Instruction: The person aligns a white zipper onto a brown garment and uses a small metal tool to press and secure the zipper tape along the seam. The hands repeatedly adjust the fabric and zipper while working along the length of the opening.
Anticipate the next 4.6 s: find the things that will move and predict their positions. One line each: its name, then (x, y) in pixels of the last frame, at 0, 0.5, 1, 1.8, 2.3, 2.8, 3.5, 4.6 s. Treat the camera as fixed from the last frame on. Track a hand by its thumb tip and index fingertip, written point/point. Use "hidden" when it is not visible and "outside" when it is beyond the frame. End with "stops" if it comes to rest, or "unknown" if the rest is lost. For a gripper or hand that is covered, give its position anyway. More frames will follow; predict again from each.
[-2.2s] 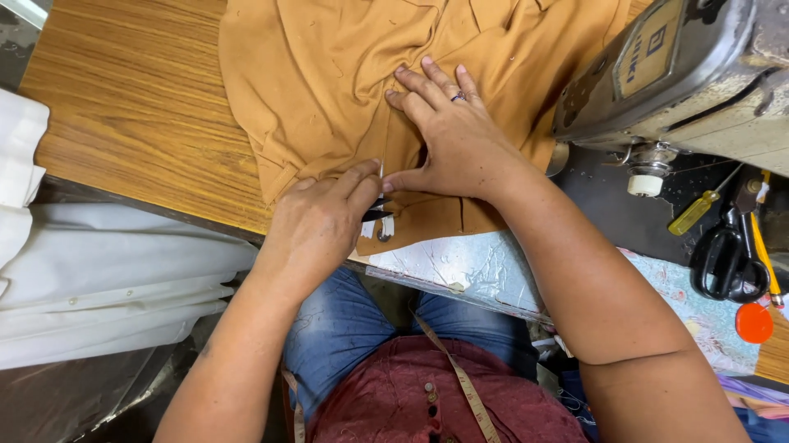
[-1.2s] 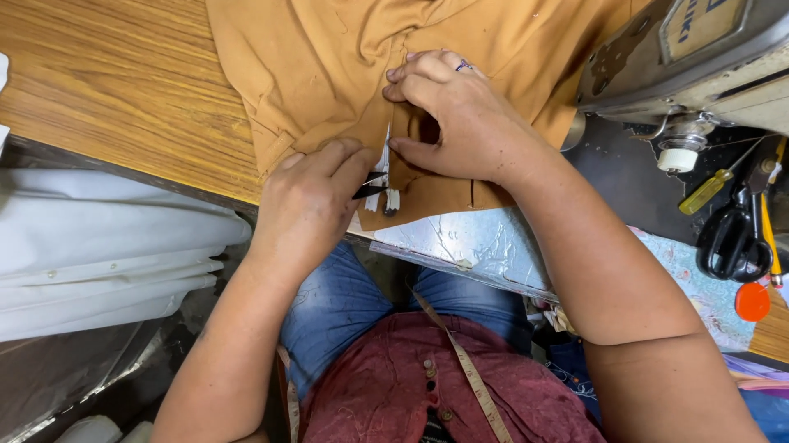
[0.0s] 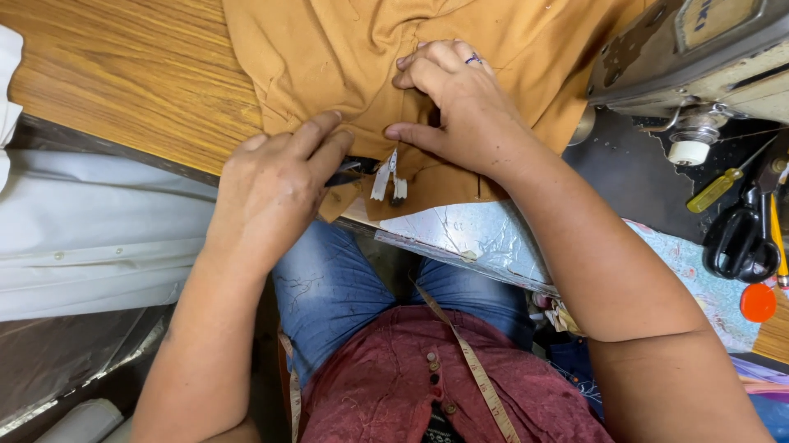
brown garment with white zipper: (394, 68) (392, 71) (409, 61) (422, 41) (421, 43) (429, 47) (409, 92) (393, 121)
black thread snips: (345, 172) (357, 210) (385, 202) (363, 112) (361, 64) (370, 53) (393, 140) (377, 258)
left hand: (311, 158)/(346, 130) (343, 178)/(368, 163) (361, 193)/(384, 178) (358, 111)/(375, 91) (396, 73)/(345, 41) (366, 58)/(365, 31) (385, 133)/(405, 111) (367, 237)/(389, 214)
right hand: (389, 136)/(400, 88) (391, 137)/(398, 83) (439, 89)/(426, 84) (401, 193)/(389, 157) (404, 192)/(393, 158) (407, 191)/(394, 159) (424, 249)/(411, 229) (409, 154)/(409, 119)

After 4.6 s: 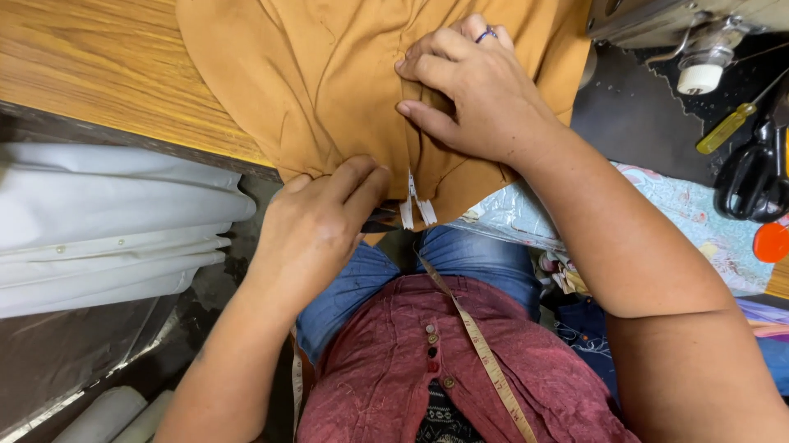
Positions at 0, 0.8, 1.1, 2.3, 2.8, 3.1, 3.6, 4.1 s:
brown garment with white zipper: (382, 74) (383, 78) (384, 64) (415, 106) (404, 118) (399, 118) (397, 118) (391, 116)
black thread snips: (376, 220) (400, 224) (397, 223) (383, 87) (374, 175) (367, 232) (373, 238) (379, 244)
left hand: (364, 199)/(385, 173) (385, 197)/(405, 181) (388, 216)/(400, 187) (400, 97)/(395, 58) unknown
right hand: (402, 111)/(399, 72) (402, 107)/(400, 71) (429, 79)/(411, 75) (423, 183)/(403, 183) (427, 197)/(404, 201) (423, 200)/(403, 200) (424, 202)/(403, 198) (449, 200)/(446, 190)

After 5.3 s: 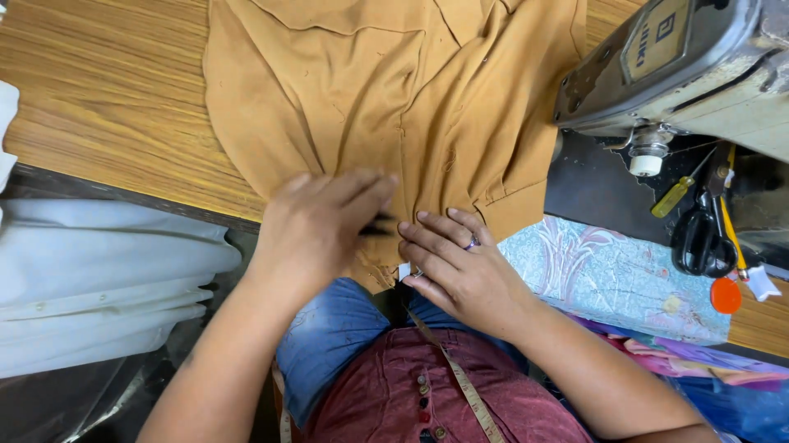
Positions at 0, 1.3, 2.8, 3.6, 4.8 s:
brown garment with white zipper: (394, 117) (409, 119) (413, 122) (408, 127) (389, 151)
black thread snips: (375, 225) (374, 92) (399, 142) (384, 122) (400, 285)
left hand: (357, 212)/(390, 185) (377, 95)/(374, 84) (380, 126)/(380, 127) (400, 136)/(390, 122) (392, 287)/(409, 242)
right hand: (403, 280)/(399, 248) (417, 276)/(407, 254) (419, 275)/(410, 256) (418, 274)/(411, 257) (419, 169)/(397, 156)

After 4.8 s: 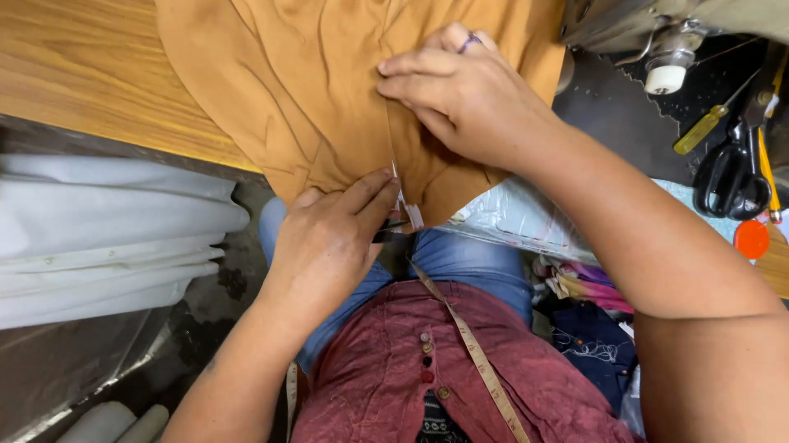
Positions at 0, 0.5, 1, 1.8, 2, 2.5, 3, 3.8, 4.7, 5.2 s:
brown garment with white zipper: (370, 80) (364, 105) (370, 106) (360, 101) (367, 107) (370, 108) (372, 104) (378, 72) (395, 95) (392, 47)
black thread snips: (388, 230) (381, 251) (407, 247) (382, 236) (397, 243) (384, 260) (375, 241) (396, 250) (380, 81) (348, 225)
left hand: (381, 232)/(397, 183) (352, 223)/(384, 209) (387, 211)/(403, 207) (380, 208)/(389, 203) (397, 216)/(401, 213) (380, 222)/(397, 210) (365, 210)/(375, 199) (384, 209)/(399, 205) (383, 85)/(402, 49) (327, 215)/(369, 169)
right hand: (405, 101)/(381, 86) (425, 174)/(410, 146) (480, 182)/(447, 168) (448, 184)/(430, 182) (452, 202)/(430, 195) (435, 226)/(414, 193) (430, 227)/(405, 197) (429, 228)/(408, 195) (428, 218)/(411, 181) (436, 218)/(412, 184)

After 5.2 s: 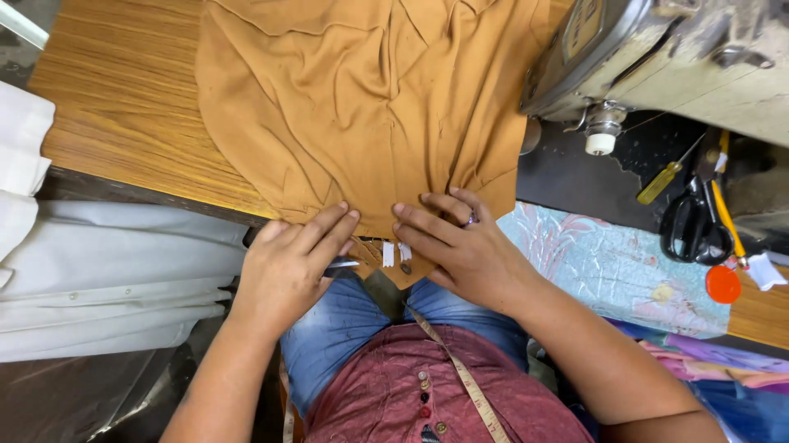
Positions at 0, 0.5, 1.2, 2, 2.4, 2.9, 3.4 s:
brown garment with white zipper: (376, 117) (374, 121) (386, 111) (364, 104) (365, 107) (373, 128) (366, 177)
black thread snips: (339, 266) (334, 238) (367, 164) (577, 235) (569, 228) (546, 218) (546, 218)
left hand: (320, 256)/(356, 215) (336, 243)/(353, 213) (385, 158)/(384, 138) (535, 218)/(563, 227) (543, 202)/(551, 220) (376, 152)/(391, 132) (361, 243)/(359, 227)
right hand: (417, 259)/(395, 228) (416, 258)/(394, 230) (429, 260)/(393, 226) (421, 253)/(414, 236) (408, 255)/(397, 232) (406, 251)/(388, 224) (434, 265)/(389, 231)

